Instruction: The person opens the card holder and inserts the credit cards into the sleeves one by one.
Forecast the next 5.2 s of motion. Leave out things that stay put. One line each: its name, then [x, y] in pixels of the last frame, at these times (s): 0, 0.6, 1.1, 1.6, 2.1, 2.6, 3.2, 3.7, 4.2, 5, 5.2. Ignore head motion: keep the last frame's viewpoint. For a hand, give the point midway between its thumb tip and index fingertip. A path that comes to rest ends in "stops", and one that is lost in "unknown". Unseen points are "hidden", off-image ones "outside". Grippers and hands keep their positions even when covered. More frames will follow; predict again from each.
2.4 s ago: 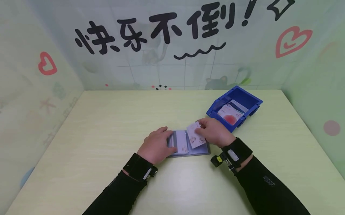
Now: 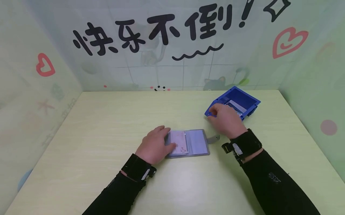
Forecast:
red and white card: hidden [221, 112] [220, 112] [221, 111] [228, 111] [190, 133] [182, 139] [184, 142] [187, 142] [193, 141] [194, 141]
right hand: [205, 116] [223, 116] [222, 115] [223, 113] [223, 106] [191, 123] [194, 128] [196, 132] [197, 131] stops

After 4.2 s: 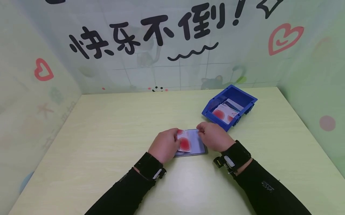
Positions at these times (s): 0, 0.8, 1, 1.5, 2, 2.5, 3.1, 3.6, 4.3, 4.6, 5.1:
grey card holder: [191, 143] [191, 143] [191, 143] [191, 143] [185, 147] [184, 146] [181, 147] [178, 144] stops
red and white card: [184, 142] [191, 141] [191, 141] [192, 141] [190, 142] [186, 140] [177, 142] stops
red and white card: [224, 113] [224, 113] [224, 113] [224, 113] [224, 113] [224, 113] [224, 113] [220, 113] [216, 112] [216, 112] [219, 105]
left hand: [178, 137] [183, 137] [183, 138] [184, 138] [182, 138] [171, 135] [170, 132] [169, 137] stops
right hand: [194, 130] [194, 128] [194, 128] [194, 130] [192, 135] [184, 132] [178, 139] [208, 112] [219, 115] [219, 116] [219, 108]

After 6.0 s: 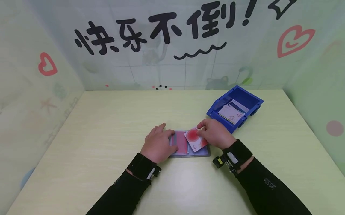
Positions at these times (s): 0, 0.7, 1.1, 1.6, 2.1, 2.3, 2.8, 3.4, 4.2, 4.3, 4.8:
grey card holder: [190, 148] [190, 148] [190, 148] [188, 152] [184, 147] [185, 148] [191, 150] [206, 148] [205, 147] [205, 147] [203, 149]
red and white card: [195, 139] [187, 141] [182, 141] [178, 143] [177, 140] [179, 139] hidden hidden hidden hidden hidden
left hand: [174, 138] [174, 139] [174, 139] [174, 138] [173, 131] [176, 130] [186, 133] [196, 138] [194, 141] stops
right hand: [194, 130] [188, 133] [185, 135] [182, 137] [179, 138] [181, 137] [184, 139] [196, 133] [203, 141] [200, 142] [197, 139]

